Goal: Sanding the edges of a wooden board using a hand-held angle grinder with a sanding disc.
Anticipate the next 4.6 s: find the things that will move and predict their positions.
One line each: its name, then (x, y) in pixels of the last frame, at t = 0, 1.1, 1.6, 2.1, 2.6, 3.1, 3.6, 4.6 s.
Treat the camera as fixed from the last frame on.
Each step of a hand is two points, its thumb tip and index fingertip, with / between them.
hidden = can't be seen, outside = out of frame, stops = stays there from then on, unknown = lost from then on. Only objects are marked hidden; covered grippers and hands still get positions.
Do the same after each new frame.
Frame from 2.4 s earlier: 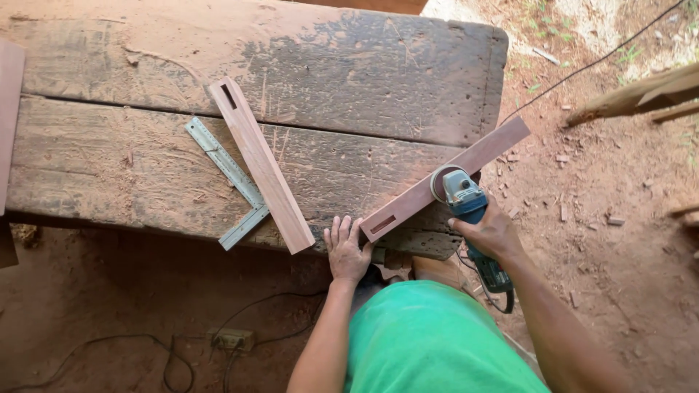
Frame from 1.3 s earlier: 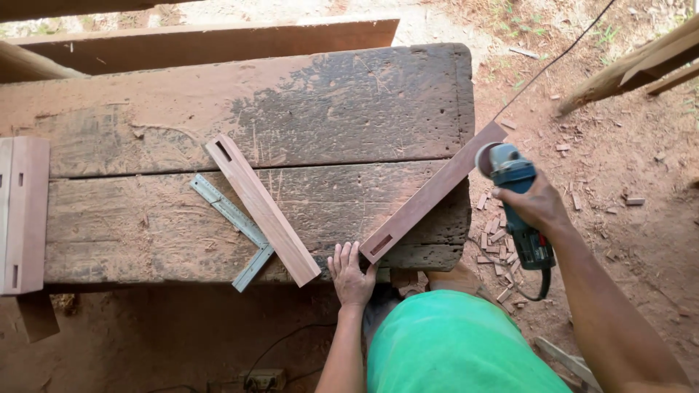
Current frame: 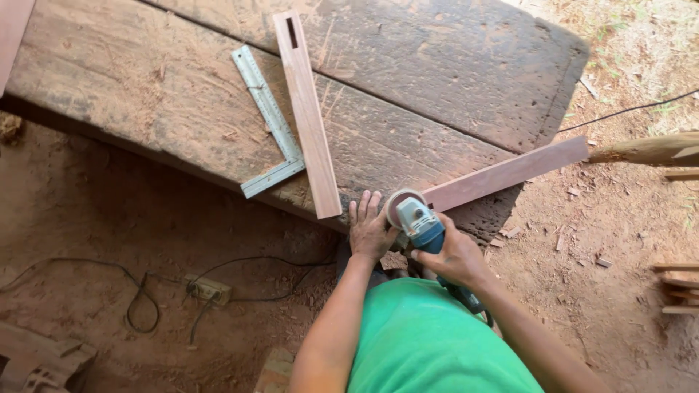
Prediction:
blue angle grinder: (430, 240) (555, 217) (483, 228) (509, 223) (552, 213) (611, 245) (561, 194) (475, 213)
reddish wooden board with mortise slot: (489, 180) (484, 183) (482, 180) (481, 187) (473, 188) (479, 168) (466, 164) (472, 165)
left hand: (398, 228)/(390, 201) (406, 231)/(384, 193) (393, 228)/(393, 199) (393, 230)/(393, 202) (392, 231)/(387, 204) (406, 209)/(400, 196) (402, 208)/(397, 182) (390, 224)/(379, 198)
right hand: (410, 255)/(430, 216) (520, 208)/(546, 203) (460, 235)/(484, 209) (484, 232)/(508, 206) (526, 214)/(549, 200) (602, 235)/(620, 235) (541, 194)/(557, 181) (448, 230)/(471, 196)

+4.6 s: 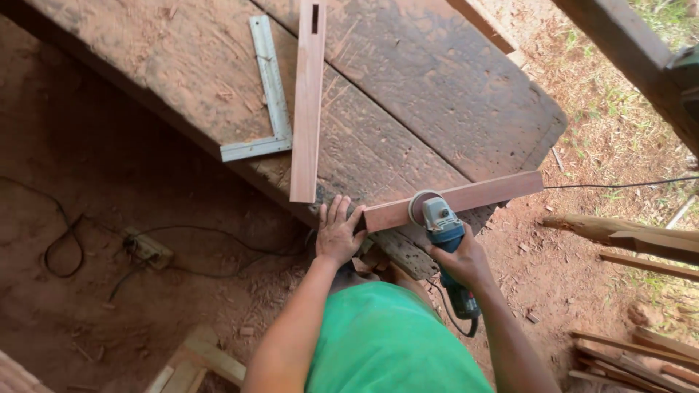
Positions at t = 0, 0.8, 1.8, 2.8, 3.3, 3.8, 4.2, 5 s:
blue angle grinder: (449, 242) (397, 249) (525, 229) (595, 221) (568, 227) (495, 232) (449, 238) (408, 236)
reddish wooden board with mortise slot: (454, 200) (450, 200) (456, 204) (472, 194) (468, 195) (462, 194) (460, 190) (455, 187)
left hand: (365, 234)/(361, 207) (366, 234)/(360, 208) (370, 235)/(364, 209) (387, 229)/(383, 197) (387, 227)/(389, 197) (377, 225)/(381, 196) (375, 224)/(369, 196) (375, 222)/(370, 193)
right hand: (421, 251)/(448, 226) (380, 262)/(400, 224) (497, 231)/(521, 219) (566, 218)/(582, 215) (541, 226)/(558, 212) (473, 239)/(494, 217) (421, 244)/(447, 217) (383, 251)/(408, 213)

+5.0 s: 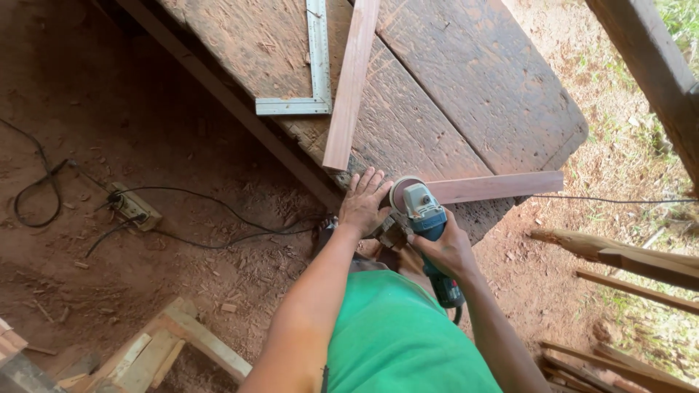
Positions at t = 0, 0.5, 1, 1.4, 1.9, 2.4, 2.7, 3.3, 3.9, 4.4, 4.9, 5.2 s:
blue angle grinder: (430, 229) (453, 234) (442, 239) (421, 233) (464, 233) (498, 230) (523, 229) (561, 228) (499, 226) (457, 227) (429, 223) (426, 223)
right hand: (404, 240)/(431, 207) (425, 241)/(450, 217) (415, 245)/(441, 220) (400, 243)/(425, 210) (440, 237)/(464, 212) (471, 229)/(493, 211) (501, 226)/(519, 210) (550, 220)/(559, 218) (477, 222)/(498, 207) (438, 226)/(462, 208) (412, 231)/(437, 205) (411, 237)/(431, 205)

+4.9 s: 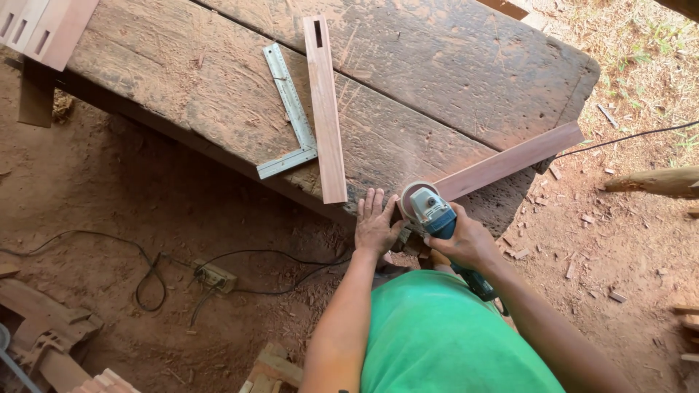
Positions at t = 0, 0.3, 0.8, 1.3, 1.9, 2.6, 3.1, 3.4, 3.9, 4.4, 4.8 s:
blue angle grinder: (442, 227) (438, 229) (536, 204) (486, 220) (429, 228) (512, 204) (573, 187) (603, 185) (534, 209) (514, 221) (578, 199)
reddish wooden board with mortise slot: (493, 169) (493, 167) (479, 176) (480, 175) (489, 169) (488, 176) (481, 179) (487, 179) (463, 186) (469, 188) (480, 183)
left hand: (405, 224)/(395, 198) (403, 225)/(392, 198) (398, 226)/(390, 201) (395, 227)/(388, 201) (399, 227)/(386, 204) (408, 226)/(406, 198) (410, 225)/(401, 201) (405, 225)/(403, 203) (383, 235)/(377, 208) (438, 224)/(423, 189) (442, 213)/(429, 194)
right hand: (426, 241)/(446, 207) (424, 247)/(439, 209) (507, 208)/(532, 190) (462, 230)/(483, 202) (424, 249)/(436, 213) (491, 215)/(510, 189) (540, 191)/(562, 174) (588, 179)/(602, 174) (503, 215)/(527, 199) (487, 229)/(505, 202) (548, 203)/(568, 186)

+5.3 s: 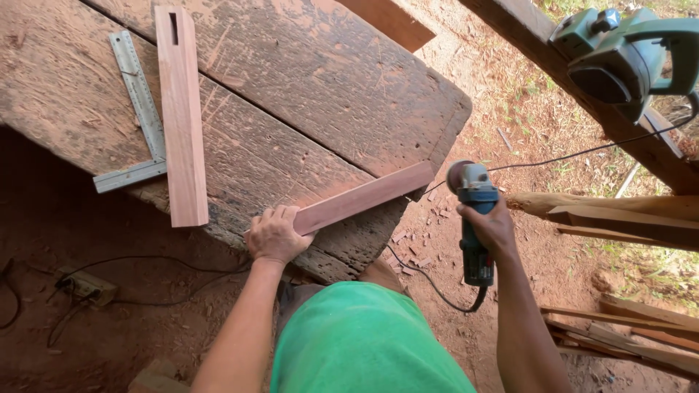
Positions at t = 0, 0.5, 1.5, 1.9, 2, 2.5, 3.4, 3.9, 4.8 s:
blue angle grinder: (477, 213) (440, 222) (410, 228) (436, 223) (442, 222) (457, 225) (439, 221) (448, 227) (328, 252)
left hand: (309, 233)/(296, 211) (303, 234)/(295, 213) (298, 236)/(290, 216) (300, 236)/(292, 218) (299, 236)/(292, 218) (305, 233)/(292, 215) (308, 231)/(290, 216) (263, 250)/(250, 221) (256, 251)/(260, 225)
right hand: (446, 209)/(474, 199) (410, 224)/(436, 207) (383, 237)/(408, 211) (407, 226)/(434, 206) (412, 222)/(438, 205) (425, 216)/(452, 206) (419, 222)/(441, 204) (429, 225)/(451, 212) (306, 269)/(330, 229)

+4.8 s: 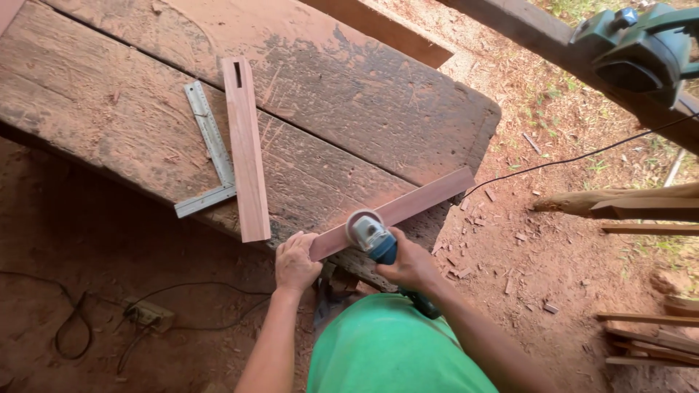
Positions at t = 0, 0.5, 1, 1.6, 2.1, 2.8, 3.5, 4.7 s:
blue angle grinder: (386, 253) (471, 231) (523, 212) (473, 223) (407, 238) (427, 232) (511, 203) (390, 257)
reddish wooden board with mortise slot: (391, 213) (394, 217) (397, 216) (402, 213) (394, 208) (396, 209) (406, 206) (395, 199)
left hand: (314, 261)/(316, 236) (317, 263)/(320, 239) (325, 265)/(323, 239) (333, 263)/(317, 240) (327, 262)/(314, 237) (329, 262)/(317, 238) (339, 263)/(325, 240) (340, 257)/(326, 235)
right hand: (369, 269)/(385, 233) (443, 234)/(466, 214) (490, 209)/(515, 200) (441, 232)/(465, 212) (383, 254)/(400, 222) (400, 245)/(418, 216) (481, 199)/(503, 193) (365, 274)/(384, 234)

